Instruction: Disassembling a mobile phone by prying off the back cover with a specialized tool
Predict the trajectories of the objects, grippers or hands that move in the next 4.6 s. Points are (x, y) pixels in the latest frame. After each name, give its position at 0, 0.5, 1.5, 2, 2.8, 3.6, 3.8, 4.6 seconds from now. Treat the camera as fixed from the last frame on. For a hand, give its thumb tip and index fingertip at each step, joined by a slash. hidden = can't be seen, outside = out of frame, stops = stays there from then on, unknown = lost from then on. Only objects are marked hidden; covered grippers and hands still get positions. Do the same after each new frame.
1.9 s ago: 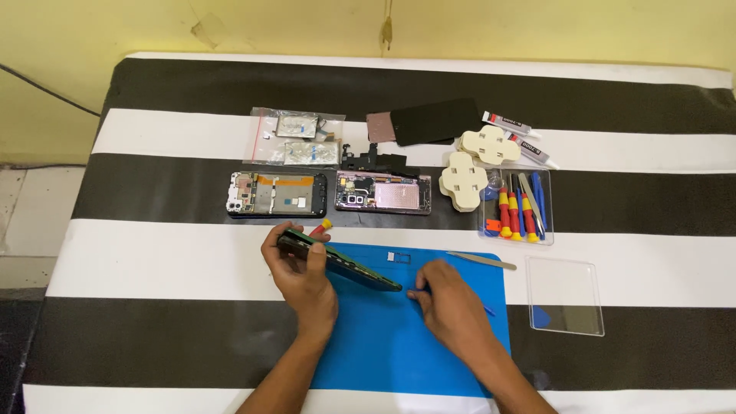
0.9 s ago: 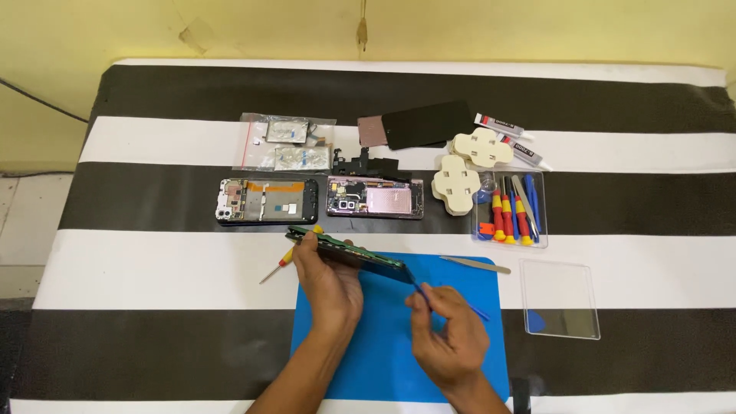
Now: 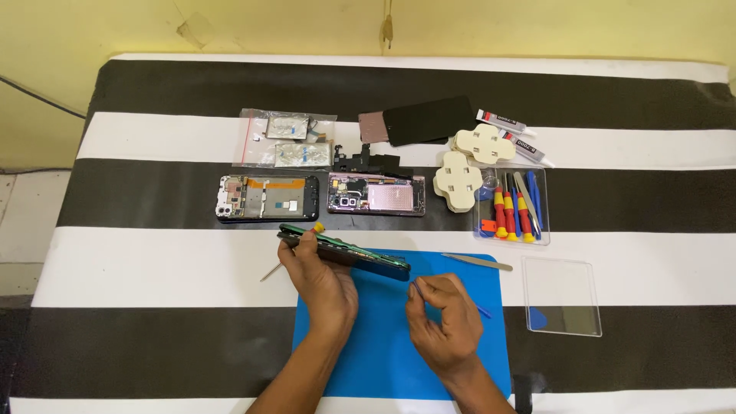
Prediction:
smartphone body with battery: (345, 254) (339, 254) (337, 254) (339, 255) (339, 256) (339, 257) (339, 257) (380, 290)
green phone back cover with black inside: (347, 247) (342, 247) (340, 247) (342, 249) (343, 250) (342, 249) (342, 249) (382, 283)
blue triangular pry pick: (415, 287) (414, 285) (417, 280) (414, 278) (417, 288) (412, 276) (413, 277) (429, 278)
left hand: (308, 235)/(305, 235) (301, 237)/(283, 229) (302, 237)/(276, 231) (301, 238)/(289, 231) (302, 238)/(289, 230) (304, 237)/(284, 232) (305, 235)/(284, 231) (402, 297)/(373, 239)
right hand: (409, 288)/(418, 288) (410, 286)/(416, 289) (413, 281)/(414, 277) (411, 285)/(414, 279) (413, 293)/(419, 291) (410, 283)/(407, 281) (410, 281)/(405, 278) (425, 281)/(424, 273)

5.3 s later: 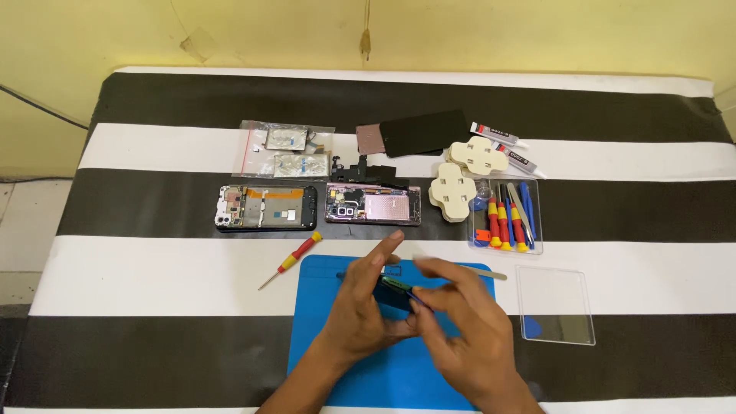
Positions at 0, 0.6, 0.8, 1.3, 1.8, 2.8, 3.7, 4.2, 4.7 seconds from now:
smartphone body with battery: (389, 292) (384, 304) (383, 294) (348, 260) (342, 260) (344, 265) (341, 268) (341, 269) (335, 268)
green phone back cover with black inside: (391, 285) (386, 301) (386, 292) (351, 255) (345, 253) (348, 258) (344, 261) (343, 263) (337, 263)
blue triangular pry pick: (416, 299) (425, 341) (430, 342) (399, 298) (394, 299) (397, 299) (401, 295) (398, 302) (393, 302)
left hand: (428, 307)/(382, 260) (348, 289)/(382, 294) (370, 275)/(339, 263) (336, 240)/(299, 224) (342, 239)/(289, 223) (343, 245)/(293, 231) (321, 242)/(289, 234) (316, 243)/(294, 238) (312, 244)/(286, 236)
right hand: (418, 303)/(417, 294) (428, 348)/(423, 338) (428, 349)/(431, 340) (394, 302)/(401, 302) (391, 308)/(397, 304) (392, 304)/(398, 310) (398, 301)/(403, 294) (394, 306)/(401, 317) (390, 309)/(398, 320)

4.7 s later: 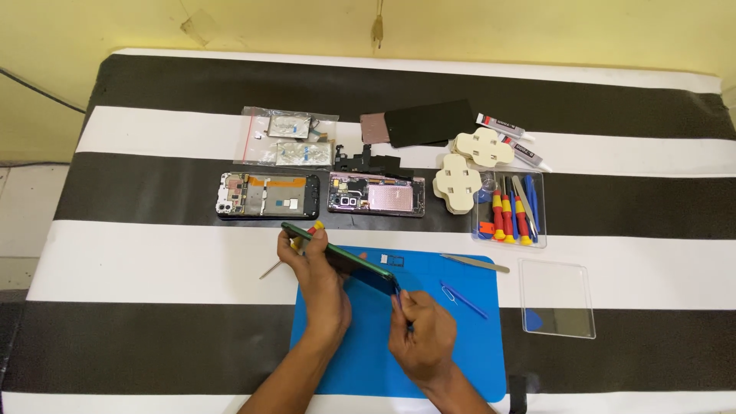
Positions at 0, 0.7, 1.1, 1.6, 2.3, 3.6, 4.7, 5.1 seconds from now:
smartphone body with battery: (339, 259) (352, 267) (355, 264) (352, 265) (346, 266) (350, 266) (344, 276) (343, 277)
green phone back cover with black inside: (342, 254) (353, 263) (357, 259) (355, 258) (349, 260) (351, 261) (346, 270) (345, 272)
blue triangular pry pick: (397, 293) (411, 300) (418, 290) (416, 286) (409, 291) (415, 286) (402, 309) (404, 319)
left hand: (317, 233)/(290, 226) (329, 248)/(314, 240) (334, 241)/(318, 240) (332, 241)/(315, 235) (328, 243)/(306, 230) (336, 244)/(305, 232) (325, 246)/(309, 230) (324, 247)/(310, 231)
right hand: (394, 301)/(402, 311) (408, 304)/(415, 316) (417, 296)/(421, 303) (413, 293)/(418, 303) (407, 299)/(411, 307) (412, 294)/(415, 298) (399, 319)/(402, 310) (399, 327)/(400, 320)

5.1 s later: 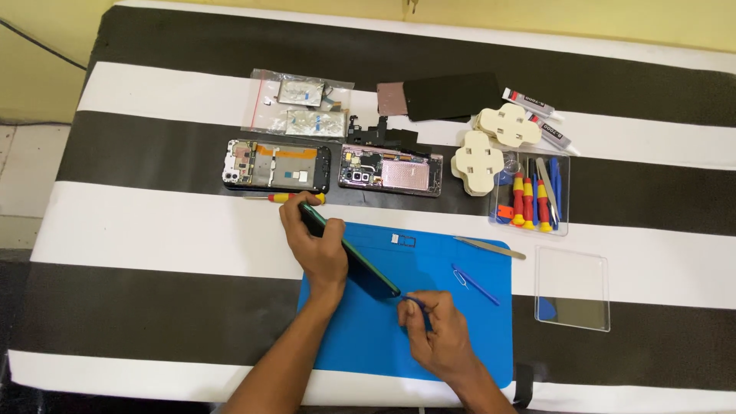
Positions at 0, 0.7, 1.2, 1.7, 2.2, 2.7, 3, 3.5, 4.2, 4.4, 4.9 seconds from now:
smartphone body with battery: (351, 254) (354, 254) (354, 256) (350, 256) (352, 255) (351, 253) (351, 255) (350, 255) (353, 266) stops
green phone back cover with black inside: (353, 250) (357, 248) (357, 249) (353, 245) (355, 244) (354, 244) (356, 247) (351, 243) (360, 263) stops
blue triangular pry pick: (413, 300) (406, 294) (399, 290) (387, 277) (391, 277) (383, 268) (377, 267) (357, 244) (410, 218) (414, 251) (426, 253)
left hand: (332, 222)/(318, 205) (337, 222)/(322, 201) (300, 213)/(326, 192) (299, 211)/(327, 206) (301, 211)/(325, 210) (301, 210)/(325, 211) (306, 213)/(331, 216) (307, 218)/(337, 219) (329, 216)/(339, 205) (333, 218)/(348, 192) (332, 224)/(358, 189)
right hand: (407, 308)/(408, 301) (401, 299)/(400, 320) (394, 298)/(398, 294) (383, 284)/(386, 278) (387, 283)/(390, 280) (380, 274)/(383, 273) (372, 273)/(377, 277) (358, 251)/(358, 254) (409, 221)/(404, 226) (413, 252)/(412, 250) (359, 313)/(381, 252)

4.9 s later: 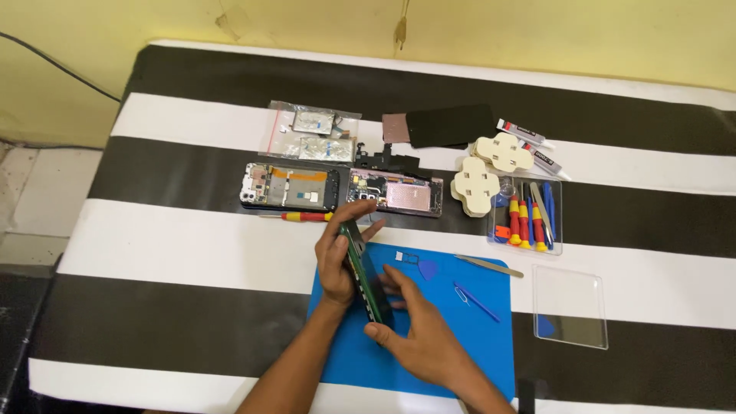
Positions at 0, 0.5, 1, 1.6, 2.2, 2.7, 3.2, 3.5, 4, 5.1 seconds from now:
smartphone body with battery: (362, 277) (356, 282) (352, 284) (359, 284) (362, 285) (363, 288) (368, 300) (364, 309) (363, 318) (353, 338)
green phone back cover with black inside: (370, 275) (392, 275) (444, 274) (480, 183) (471, 184) (478, 176) (470, 178) (492, 166) (477, 177) (459, 318)
left hand: (343, 237)/(367, 206) (334, 237)/(364, 199) (356, 246)/(377, 211) (357, 236)/(372, 233) (352, 225)/(376, 231) (365, 242)/(384, 233) (374, 268)/(387, 244) (372, 276)/(387, 252) (376, 266)/(391, 258) (373, 256)/(384, 242)
right hand: (366, 323)/(386, 266) (382, 314)/(397, 261) (448, 301)/(435, 270) (485, 206)/(490, 196) (477, 216)/(502, 182) (484, 210)/(508, 172) (477, 212)/(499, 174) (494, 206)/(525, 168) (498, 209)/(522, 174) (500, 300)/(492, 290)

